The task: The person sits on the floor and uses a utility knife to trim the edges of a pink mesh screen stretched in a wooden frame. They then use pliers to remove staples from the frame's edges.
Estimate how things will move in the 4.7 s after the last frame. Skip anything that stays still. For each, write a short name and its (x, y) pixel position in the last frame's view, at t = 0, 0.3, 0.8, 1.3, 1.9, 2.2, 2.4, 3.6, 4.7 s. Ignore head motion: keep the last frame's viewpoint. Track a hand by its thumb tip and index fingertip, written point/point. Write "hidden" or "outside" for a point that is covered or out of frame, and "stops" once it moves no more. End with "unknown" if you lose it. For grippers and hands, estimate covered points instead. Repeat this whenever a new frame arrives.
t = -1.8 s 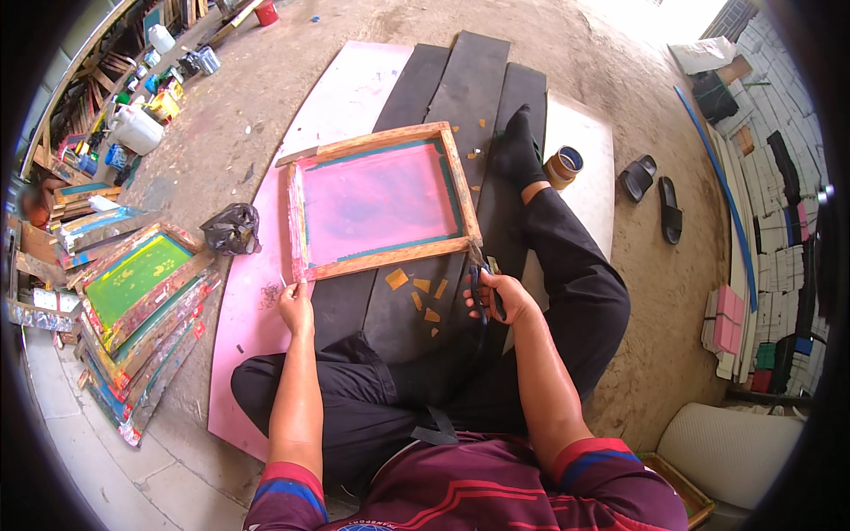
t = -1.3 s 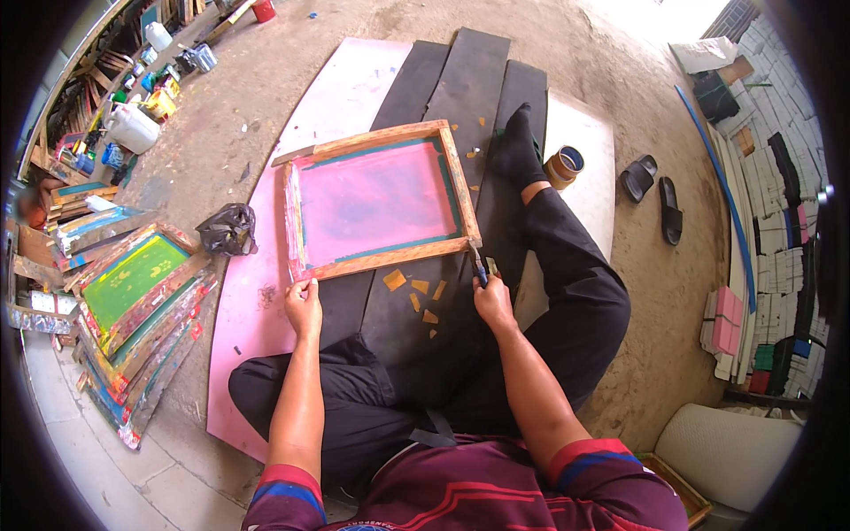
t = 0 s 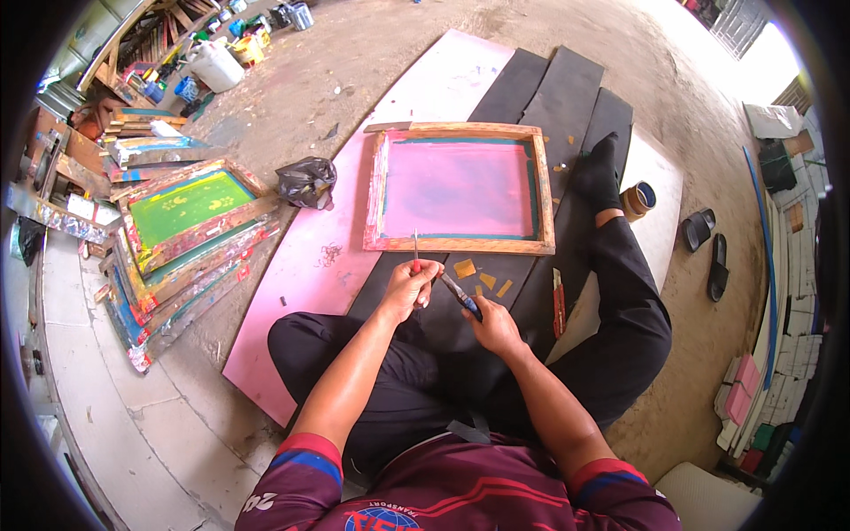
pliers with dark blue handles: (462, 296) (450, 292) (527, 281) (541, 279) (542, 274) (544, 275) (545, 277) (483, 286) (540, 269)
small red-handled screwdriver: (416, 263) (404, 258) (321, 260) (365, 253) (379, 256) (383, 256) (384, 255) (367, 251) (364, 252)
left hand: (434, 264)/(439, 268) (420, 260)/(421, 266) (330, 242)/(334, 253) (380, 249)/(381, 259) (388, 248)/(391, 258) (393, 248)/(397, 258) (394, 249)/(398, 258) (381, 245)/(382, 253) (375, 245)/(378, 256)
right hand: (466, 311)/(473, 299) (453, 309)/(460, 301) (515, 286)/(514, 294) (530, 286)/(538, 288) (532, 285)/(546, 287) (536, 288)/(545, 295) (536, 289)/(541, 296) (478, 299)/(478, 307) (528, 274)/(533, 288)

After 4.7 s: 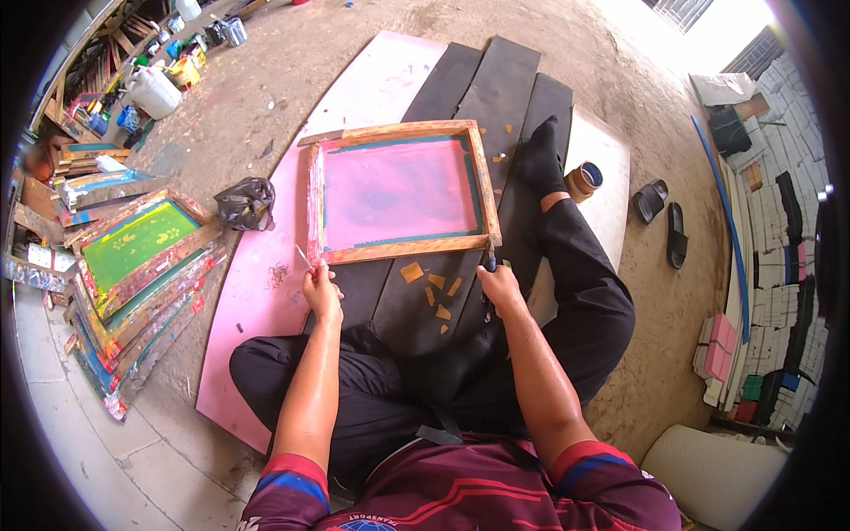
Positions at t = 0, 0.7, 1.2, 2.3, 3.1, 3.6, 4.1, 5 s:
pliers with dark blue handles: (490, 262) (493, 265) (420, 297) (487, 266) (489, 265) (428, 290) (446, 283) (481, 269)
small red-handled screwdriver: (311, 268) (316, 266) (372, 275) (278, 275) (300, 270) (374, 273) (343, 269) (297, 273)
left hand: (320, 259)/(326, 270) (326, 260)/(331, 270) (389, 274)/(390, 270) (283, 261)/(290, 271) (305, 256)/(312, 267) (391, 269)/(392, 269) (354, 260)/(355, 269) (308, 257)/(311, 269)
right hand: (478, 269)/(486, 281) (480, 272)/(479, 281) (417, 311)/(424, 321) (478, 273)/(482, 284) (478, 274)/(478, 279) (425, 305)/(428, 312) (437, 296)/(438, 301) (472, 282)/(476, 286)

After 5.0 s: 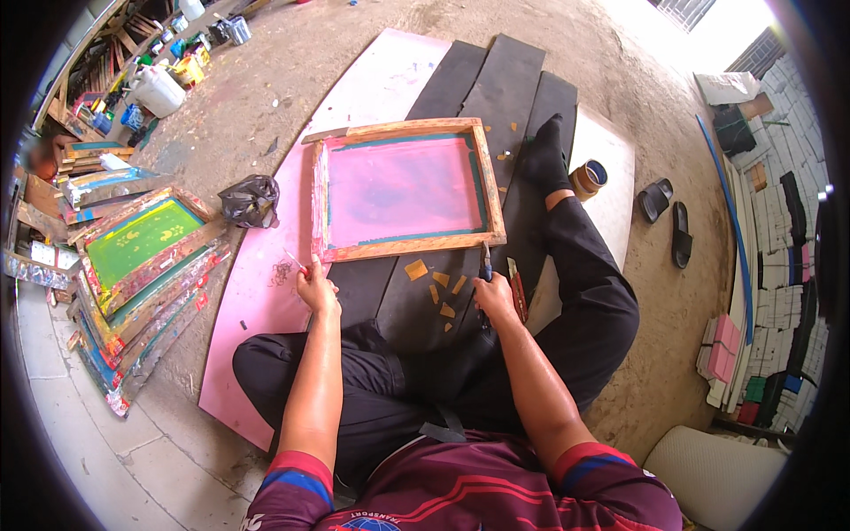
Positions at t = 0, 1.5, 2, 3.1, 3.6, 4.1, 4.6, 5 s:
pliers with dark blue handles: (486, 267) (423, 299) (481, 273) (477, 272) (484, 268) (498, 263) (496, 257) (494, 245)
small red-handled screwdriver: (301, 269) (363, 269) (273, 276) (296, 271) (316, 266) stops
left hand: (312, 254)/(316, 266) (376, 261)/(377, 270) (283, 258)/(286, 267) (307, 253)/(309, 264) (330, 255)/(330, 260) stops
right hand: (477, 280)/(481, 284) (423, 314)/(419, 310) (471, 286)/(471, 283) (482, 263)/(470, 288) (478, 285)/(478, 286) (505, 278)/(503, 257) (508, 267)/(507, 256) (490, 245)/(517, 258)

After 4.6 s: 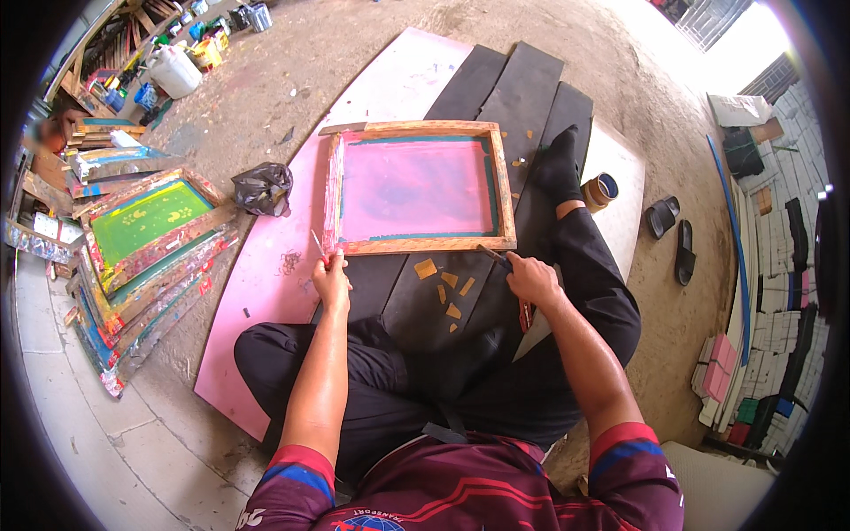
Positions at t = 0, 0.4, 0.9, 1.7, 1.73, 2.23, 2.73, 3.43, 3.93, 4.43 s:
pliers with dark blue handles: (503, 262) (502, 249) (502, 249) (498, 262) (495, 262) (440, 292) (489, 271) stops
small red-handled screwdriver: (325, 258) (326, 257) (322, 256) (356, 264) (368, 264) (390, 265) (299, 261) (301, 262) (324, 261) (324, 260)
left hand: (338, 249)/(339, 257) (340, 250)/(341, 257) (335, 247)/(335, 259) (371, 255)/(370, 259) (383, 256)/(382, 257) (408, 262)/(410, 266) (311, 247)/(311, 255) (310, 249)/(315, 260) (335, 253)/(337, 260) (334, 252)/(338, 262)
right hand: (515, 272)/(514, 262) (499, 250)/(524, 264) (501, 253)/(525, 262) (492, 265)/(511, 273) (486, 268)/(507, 276) (450, 319)/(450, 314) (480, 291)/(485, 287) (486, 281)/(492, 286) (483, 273)/(489, 296) (486, 268)/(479, 284)

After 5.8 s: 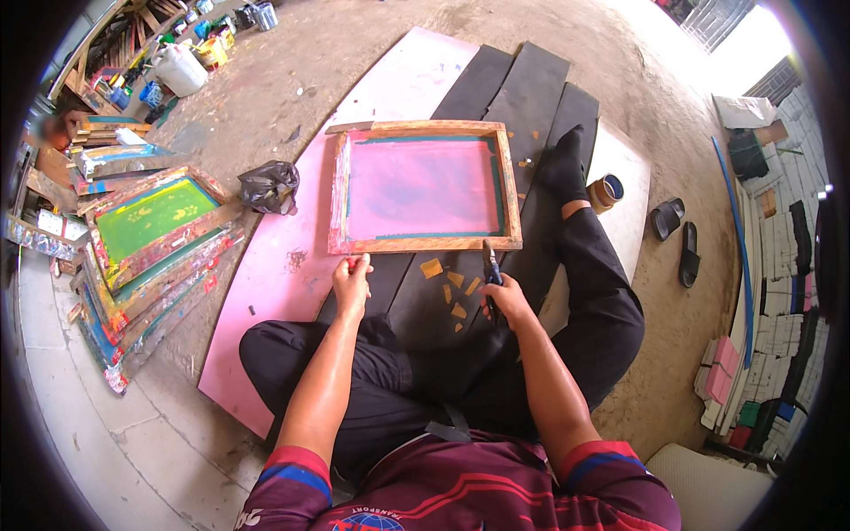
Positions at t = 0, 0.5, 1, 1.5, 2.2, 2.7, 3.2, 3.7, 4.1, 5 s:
pliers with dark blue handles: (491, 269) (424, 292) (425, 296) (460, 279) (493, 267) (502, 262) (502, 264) (507, 261) (498, 265) (434, 305)
small red-handled screwdriver: (351, 264) (385, 269) (379, 269) (304, 260) (306, 262) (307, 262) (309, 263) (310, 263) (314, 259) (393, 271)
left hand: (367, 255)/(368, 262) (400, 266)/(403, 266) (396, 266)/(397, 270) (314, 246)/(316, 253) (313, 247)/(318, 257) (315, 249)/(320, 258) (317, 249)/(322, 258) (318, 249)/(323, 259) (323, 250)/(328, 259) (405, 272)/(413, 283)
right hand: (482, 288)/(484, 285) (426, 317)/(422, 305) (425, 318)/(423, 309) (454, 295)/(453, 290) (487, 283)/(492, 275) (503, 275)/(502, 274) (505, 276)/(503, 276) (513, 265)/(508, 274) (500, 273)/(511, 279) (438, 322)/(448, 324)

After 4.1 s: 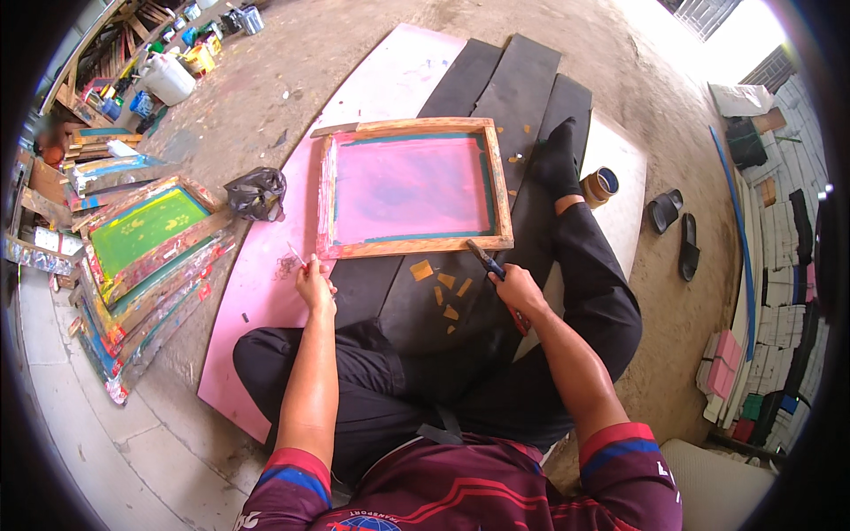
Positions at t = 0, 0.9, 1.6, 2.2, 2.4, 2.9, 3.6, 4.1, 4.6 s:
pliers with dark blue handles: (490, 264) (425, 307) (451, 285) (472, 275) (470, 274) (472, 274) (478, 273) (475, 273) (470, 271)
small red-handled screwdriver: (304, 264) (382, 274) (335, 265) (317, 266) (389, 276) (398, 270) (273, 272) (337, 270) (357, 271)
left hand: (313, 255)/(318, 263) (394, 275)/(403, 285) (350, 257)/(351, 265) (328, 257)/(327, 267) (398, 271)/(390, 271) (404, 270)/(394, 272) (283, 255)/(283, 271) (349, 260)/(348, 277) (369, 262)/(362, 278)
right hand: (492, 272)/(504, 278) (429, 324)/(440, 326) (448, 304)/(451, 306) (466, 288)/(466, 290) (464, 289)/(464, 291) (465, 290)/(465, 292) (471, 287)/(473, 289) (468, 287)/(474, 283) (460, 283)/(472, 279)

